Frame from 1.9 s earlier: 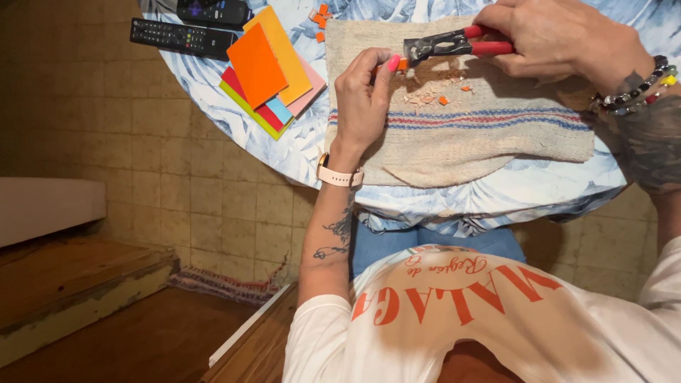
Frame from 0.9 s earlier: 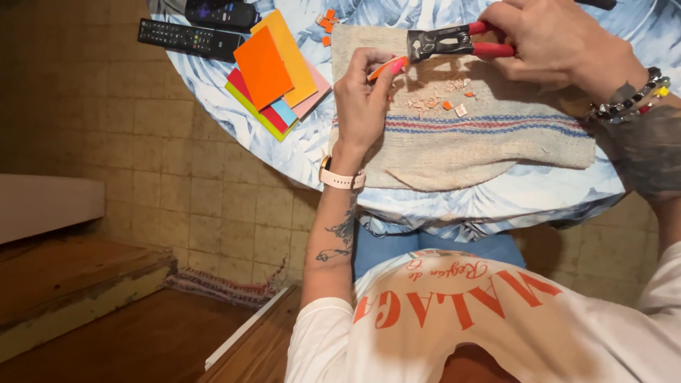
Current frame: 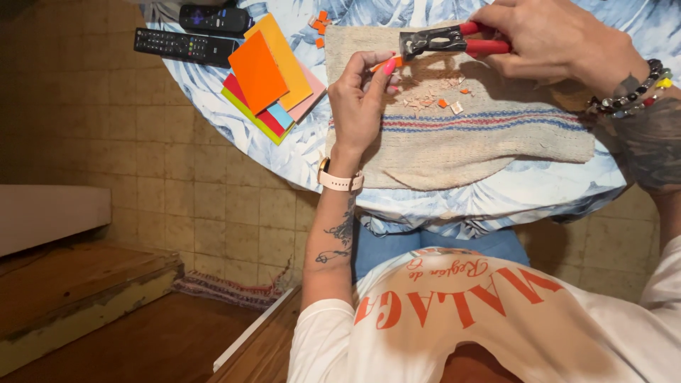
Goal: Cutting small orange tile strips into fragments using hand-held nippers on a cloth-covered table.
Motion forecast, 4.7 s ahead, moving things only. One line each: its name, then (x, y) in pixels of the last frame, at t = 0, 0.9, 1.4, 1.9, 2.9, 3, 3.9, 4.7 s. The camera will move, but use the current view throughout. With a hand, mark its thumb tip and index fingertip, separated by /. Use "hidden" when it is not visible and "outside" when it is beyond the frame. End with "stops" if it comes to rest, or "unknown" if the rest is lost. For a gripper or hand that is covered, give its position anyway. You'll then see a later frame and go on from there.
red-handled tile nippers: (453, 40) (455, 42) (457, 31) (493, 41) (571, 63) (566, 64) (444, 87) (426, 46)
tapered orange tile strip: (384, 65) (388, 66) (381, 65) (388, 82) (398, 108) stops
small orange tile square: (456, 107) (456, 107) (456, 107) (456, 107) (456, 107) (456, 107) (449, 113) (430, 80)
small orange tile square: hidden hidden (394, 60) (407, 54) (433, 41) (423, 41) (401, 113) (352, 70)
left hand: (386, 64)/(390, 57) (391, 64)/(395, 57) (385, 64)/(388, 55) (412, 82)/(411, 81) (429, 43)/(431, 15) (419, 52)/(425, 28) (395, 120)/(401, 103) (350, 70)/(353, 61)
right hand: (490, 57)/(475, 30) (496, 57)/(480, 30) (489, 42)/(486, 31) unknown

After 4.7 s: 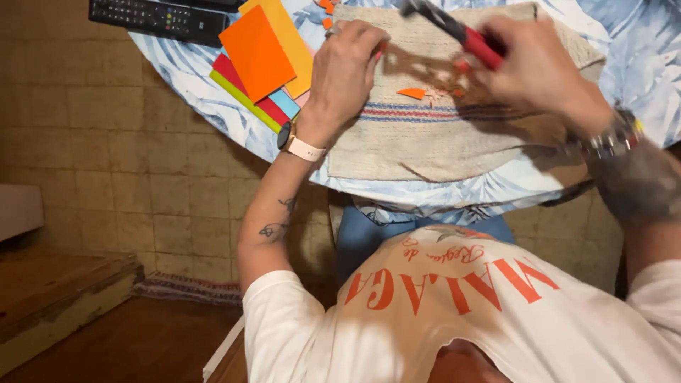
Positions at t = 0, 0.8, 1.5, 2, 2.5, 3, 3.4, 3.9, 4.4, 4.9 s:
red-handled tile nippers: (458, 31) (506, 26) (505, 61) (491, 68) (480, 85) (481, 90) (479, 93) (478, 94) (473, 91) (491, 68)
tapered orange tile strip: (412, 94) (412, 94) (413, 91) (415, 91) (417, 104) (418, 106) (415, 106) (415, 108) (405, 99) (406, 108)
small orange tile square: (464, 67) (396, 47) stops
left hand: (377, 53)/(381, 43) (394, 112)/(392, 96) (416, 102)/(412, 79) (419, 109)/(415, 90) (423, 113)/(424, 104) (423, 115)/(424, 106) (418, 114)/(422, 106) (425, 119)/(420, 103) (392, 100)/(422, 82) (400, 103)/(423, 83)
right hand: (462, 72)/(475, 58) (479, 49)/(469, 41) (500, 103)/(507, 90) (497, 107)/(499, 90) (510, 106)/(503, 88) (510, 112)/(500, 91) (509, 114)/(498, 93) (510, 113)/(511, 100) (511, 108)/(506, 96) (510, 91)/(518, 77)

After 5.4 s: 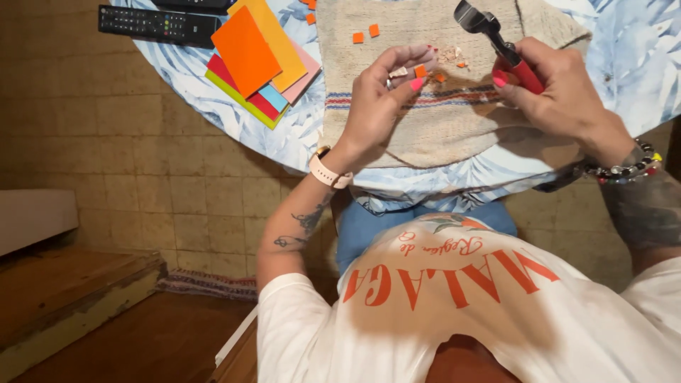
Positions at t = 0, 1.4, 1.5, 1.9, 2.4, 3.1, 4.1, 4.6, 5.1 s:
red-handled tile nippers: (502, 47) (482, 28) (458, 35) (480, 29) (473, 41) (489, 24) (455, 48) (430, 42) (427, 34)
tapered orange tile strip: (398, 73) hidden hidden hidden (403, 99) hidden hidden hidden (404, 101)
small orange tile square: (420, 71) (445, 79) (448, 76) (437, 77) (429, 67) (429, 69) (429, 78) (420, 68) (424, 60)
left hand: (425, 79)/(427, 50) (456, 113)/(456, 72) (452, 110)/(457, 80) (429, 106)/(443, 74) (423, 68)/(438, 57) (422, 75)/(429, 68) (417, 73)/(417, 91) (410, 62)/(419, 78) (421, 60)/(421, 63)
right hand: (495, 81)/(504, 74) (454, 75)/(469, 52) (450, 72)/(457, 57) (459, 74)/(450, 52) (433, 82)/(460, 52) (442, 67)/(455, 50) (427, 88)/(442, 48) (415, 74)/(432, 40) (426, 71)/(431, 38)

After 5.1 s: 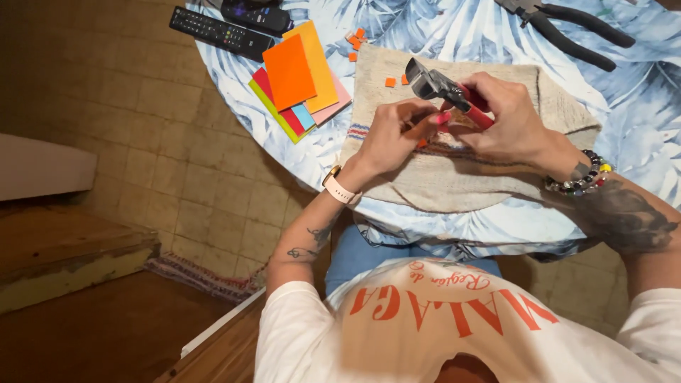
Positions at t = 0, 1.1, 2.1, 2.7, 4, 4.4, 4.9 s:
red-handled tile nippers: (451, 94) (465, 104) (465, 103) (466, 105) (460, 105) stops
small orange tile square: (444, 115) (415, 122) (421, 114) (421, 114) (414, 113) stops
left hand: (440, 114)/(440, 116) (411, 117)/(410, 130) (414, 110)/(411, 124) (414, 113)/(413, 127) (407, 111)/(407, 123) stops
right hand: (444, 124)/(454, 97) (494, 118)/(479, 91) (495, 121)/(484, 100) (494, 123)/(486, 102) (486, 123)/(473, 91) (487, 122)/(473, 93) (482, 123)/(478, 96)

